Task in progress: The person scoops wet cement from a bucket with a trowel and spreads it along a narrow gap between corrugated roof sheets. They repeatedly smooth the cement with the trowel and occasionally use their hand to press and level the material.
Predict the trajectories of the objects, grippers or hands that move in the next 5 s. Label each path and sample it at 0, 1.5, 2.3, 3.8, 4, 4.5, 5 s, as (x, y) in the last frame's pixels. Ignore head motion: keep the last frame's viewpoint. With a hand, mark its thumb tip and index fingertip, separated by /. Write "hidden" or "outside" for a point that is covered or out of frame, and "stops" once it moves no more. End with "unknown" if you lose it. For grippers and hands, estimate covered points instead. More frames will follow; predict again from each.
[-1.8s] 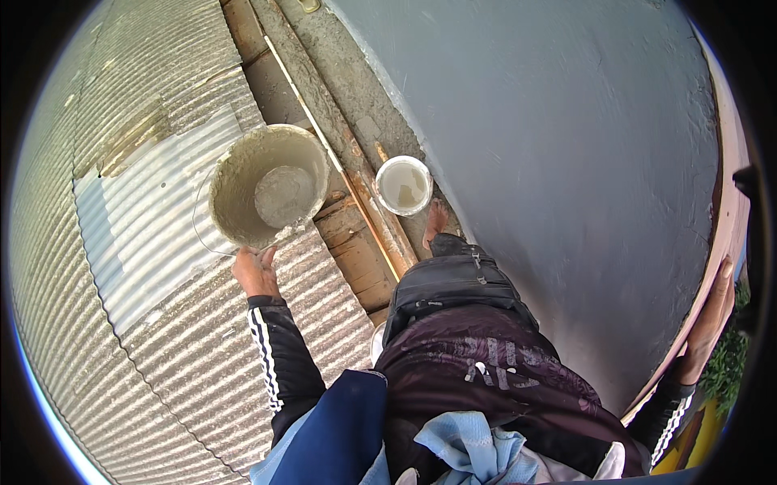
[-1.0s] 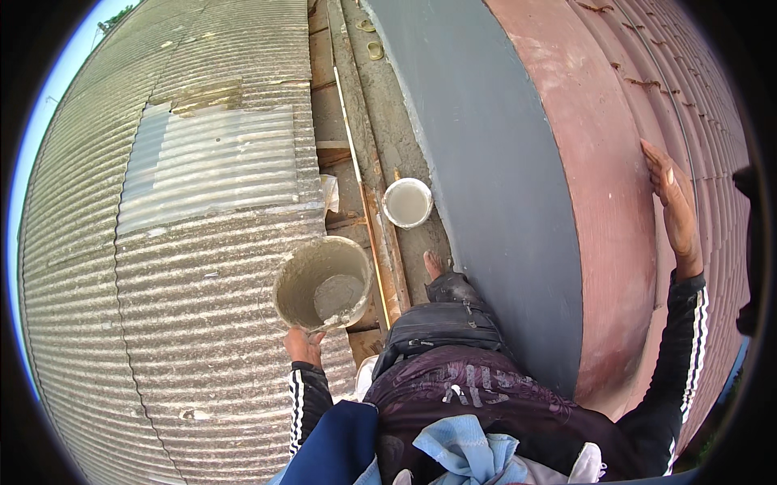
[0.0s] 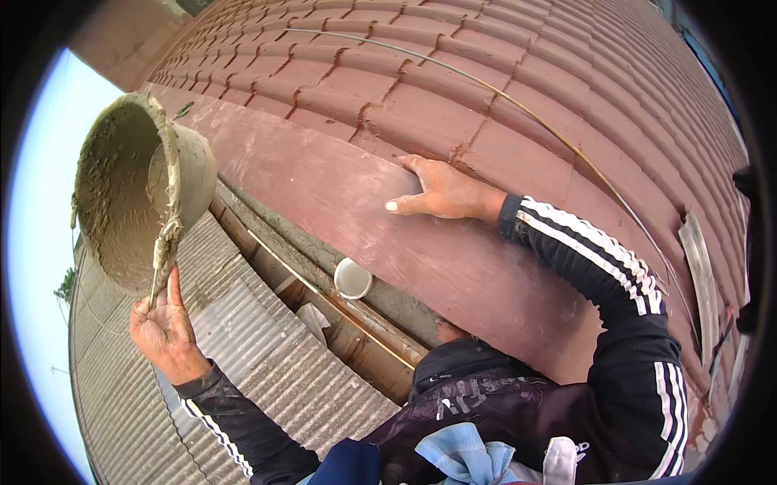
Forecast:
empty cement-stained bucket: (141, 194) hidden outside outside outside outside outside
left hand: (150, 308)/(144, 283) (743, 329)/(741, 326) (671, 414)/(686, 390) (676, 415)/(678, 392) (679, 414)/(677, 394) unknown

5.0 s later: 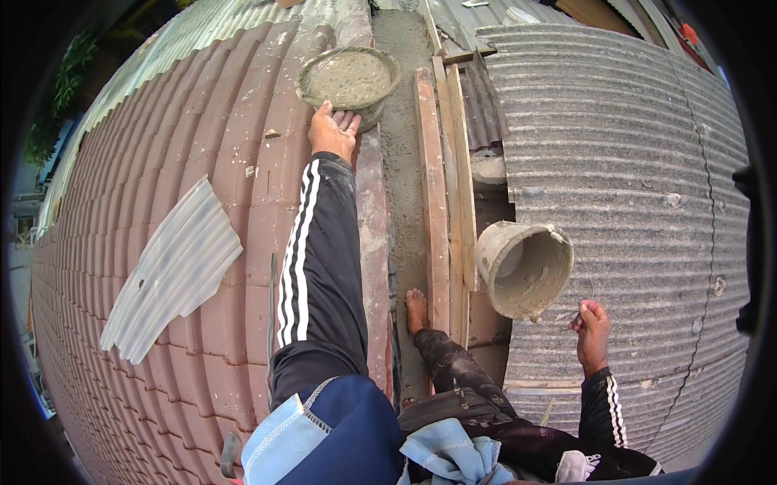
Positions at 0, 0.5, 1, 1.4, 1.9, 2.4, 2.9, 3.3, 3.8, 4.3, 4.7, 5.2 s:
empty cement-stained bucket: (524, 269) (530, 337) (547, 245) (401, 102) (316, 142) (322, 132) (318, 144) (318, 144) (318, 144) (318, 144) hidden hidden
grey bucket of wet cement: (350, 85) (347, 109) (340, 248) (343, 326) (342, 327) (342, 327) (342, 327) (341, 332) (298, 476) outside outside (456, 468)
left hand: (325, 100)/(331, 105) (331, 137)/(325, 135) (334, 301)/(323, 290) (336, 380)/(325, 361) (343, 406)/(334, 400) (375, 411)/(343, 405) (381, 408)/(346, 401) (383, 400)/(343, 393) outside outside outside outside
right hand: (583, 306)/(581, 305) (576, 325)/(576, 329) (604, 241)/(601, 239) (434, 5)/(444, 12) (295, 37)/(305, 36) (282, 57)/(275, 81) (350, 326)/(329, 265) (332, 348)/(364, 339) outside outside outside outside

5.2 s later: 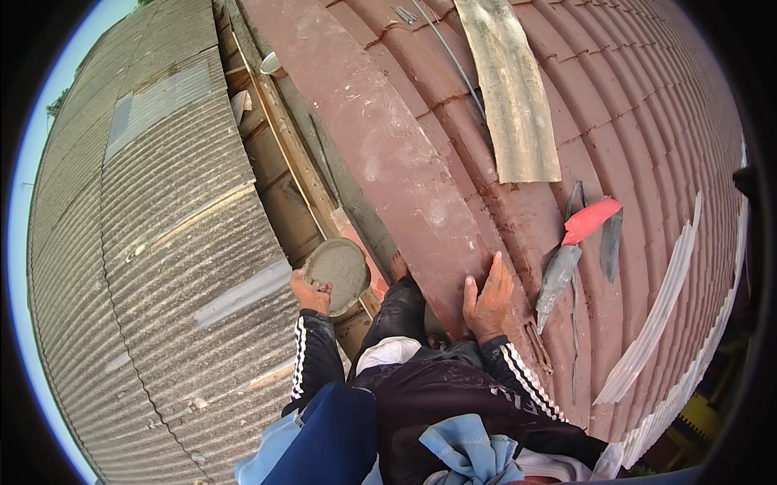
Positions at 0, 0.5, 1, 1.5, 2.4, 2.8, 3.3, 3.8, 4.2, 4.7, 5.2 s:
grey bucket of wet cement: (336, 274) (353, 257) (330, 261) (306, 269) (265, 174) (267, 153) (261, 93) (291, 80) (297, 86) stops
left hand: (301, 268)/(307, 274) (329, 260)/(332, 263) (305, 264)/(307, 272) (274, 267)/(284, 271) (242, 174)/(249, 178) (245, 145)/(249, 150) (254, 81)/(255, 83) (287, 70)/(289, 77) (292, 73)/(294, 81) (284, 77)/(287, 82) (265, 105)/(265, 109)
right hand: (472, 281)/(501, 254) (479, 267)/(501, 245) (452, 190)/(466, 180) (458, 186)/(468, 190) (349, 21)/(374, 27) outside outside outside outside (263, 42)/(267, 51) (224, 18)/(222, 29)

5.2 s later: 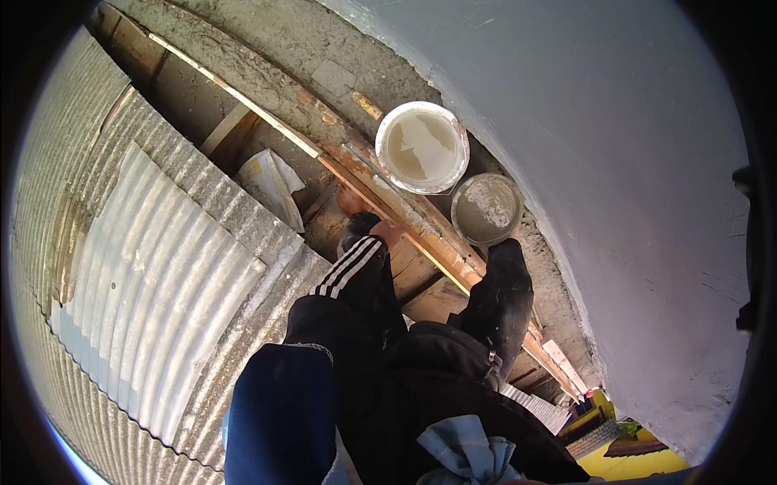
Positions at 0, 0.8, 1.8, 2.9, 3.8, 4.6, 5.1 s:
left hand: (402, 228)/(396, 229) (376, 210)/(382, 213) (447, 265)/(442, 265) (455, 269)/(453, 265) (453, 279)/(450, 276) stops
right hand: (648, 466)/(642, 466) (443, 180)/(462, 177) (431, 159)/(436, 155) (421, 145)/(424, 151) (425, 155)/(432, 161) (417, 171)/(411, 161) (360, 97)/(365, 85)

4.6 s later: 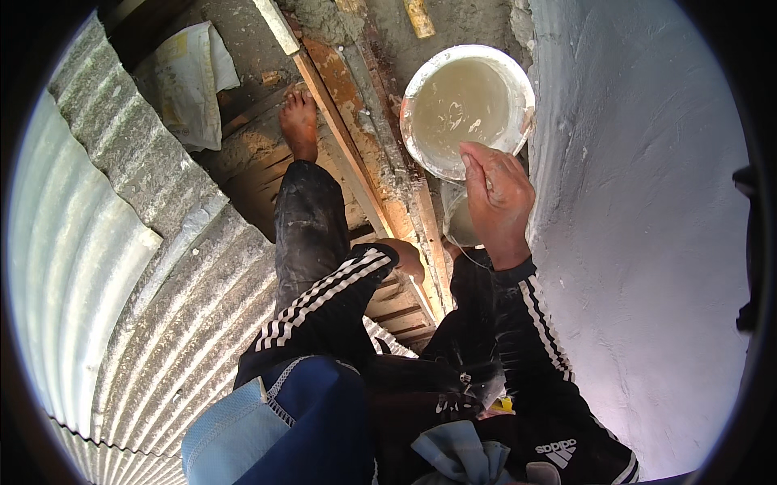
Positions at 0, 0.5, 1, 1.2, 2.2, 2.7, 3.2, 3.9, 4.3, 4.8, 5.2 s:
grey bucket of wet cement: (463, 218) (463, 218) (463, 218) (463, 218) (463, 218) (463, 218) (476, 205) (470, 167) (459, 100) (464, 106) (465, 103)
white bucket of water: (467, 113) (467, 113) (467, 113) (467, 113) outside outside outside stops
trowel with wooden handle: (416, 12) outside (559, 158) (520, 170) outside (527, 20) (509, 218) (530, 186) (513, 89) (543, 155) (494, 141)
left hand: (415, 281)/(405, 266) (415, 278)/(405, 262) (417, 225)/(404, 219) (390, 129)/(377, 105) outside outside (451, 205)/(445, 184) (430, 172)/(420, 157) (407, 129)/(398, 109) (462, 175)/(401, 151) (423, 158)/(400, 125)
right hand: (471, 162)/(468, 141) outside (540, 217)/(552, 206) (504, 215)/(517, 205) (515, 26)/(526, 16) (523, 76)/(538, 58) (495, 238)/(496, 231) (513, 200)/(515, 191) (518, 121)/(529, 111) (552, 199)/(564, 194) (500, 160)/(504, 163)

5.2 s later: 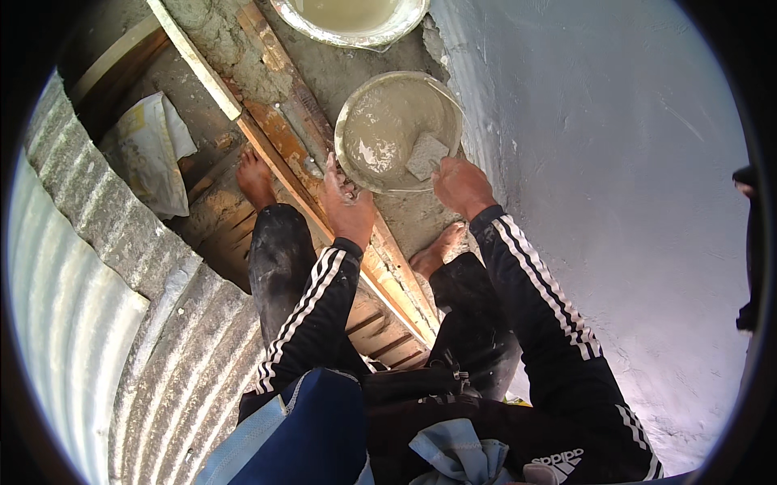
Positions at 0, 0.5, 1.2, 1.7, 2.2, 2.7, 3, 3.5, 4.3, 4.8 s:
grey bucket of wet cement: (398, 131) (411, 129) (413, 125) (405, 132) (404, 133) (411, 135) (407, 132) (411, 132) (404, 135) (399, 134)
trowel with wooden handle: (430, 159) (423, 165) (347, 124) (381, 119) (420, 147) (419, 146) (420, 150) (322, 93) (449, 142) (404, 144)
left hand: (369, 191)/(343, 165) (375, 196)/(366, 164) (358, 187)/(353, 175) (356, 163)/(346, 134) (354, 171)/(354, 134) (368, 177)/(369, 135) (356, 172)/(355, 136) (326, 156)/(339, 145) (336, 149)/(348, 132) (326, 150)/(336, 132)
right hand: (439, 175)/(444, 177) (426, 168)/(433, 165) (380, 174)/(387, 147) (401, 184)/(413, 160) (422, 160)/(427, 152) (437, 175)/(435, 171) (439, 185)/(438, 183) (349, 151)/(356, 140) (471, 187)/(480, 172) (428, 163)/(435, 159)

